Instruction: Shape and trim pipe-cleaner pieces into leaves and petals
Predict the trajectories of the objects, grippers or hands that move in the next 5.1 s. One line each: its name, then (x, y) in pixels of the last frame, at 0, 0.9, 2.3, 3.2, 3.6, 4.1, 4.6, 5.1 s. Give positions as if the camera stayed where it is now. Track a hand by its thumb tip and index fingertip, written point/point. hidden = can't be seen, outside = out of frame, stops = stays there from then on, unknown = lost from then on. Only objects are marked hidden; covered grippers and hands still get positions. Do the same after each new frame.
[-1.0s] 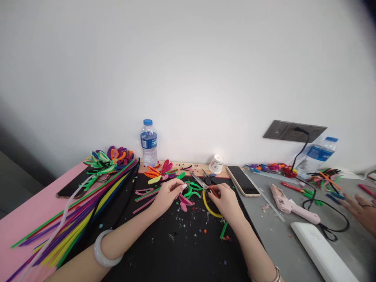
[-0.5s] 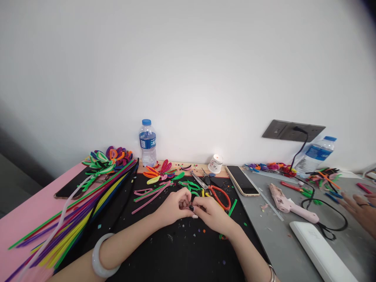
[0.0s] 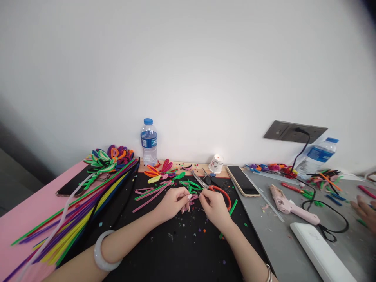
left hand: (192, 196)/(189, 203) (187, 191)/(183, 201) (195, 203)/(192, 208) (193, 199)/(189, 207) (195, 199)/(190, 212) (195, 202)/(193, 208) (192, 205)/(188, 210) (194, 202)/(188, 208)
right hand: (200, 194)/(208, 204) (197, 199)/(197, 207) (193, 195)/(195, 198) (196, 192)/(200, 198) (197, 193)/(199, 197) (194, 196)/(200, 199) (194, 198)/(199, 206) (193, 197)/(200, 205)

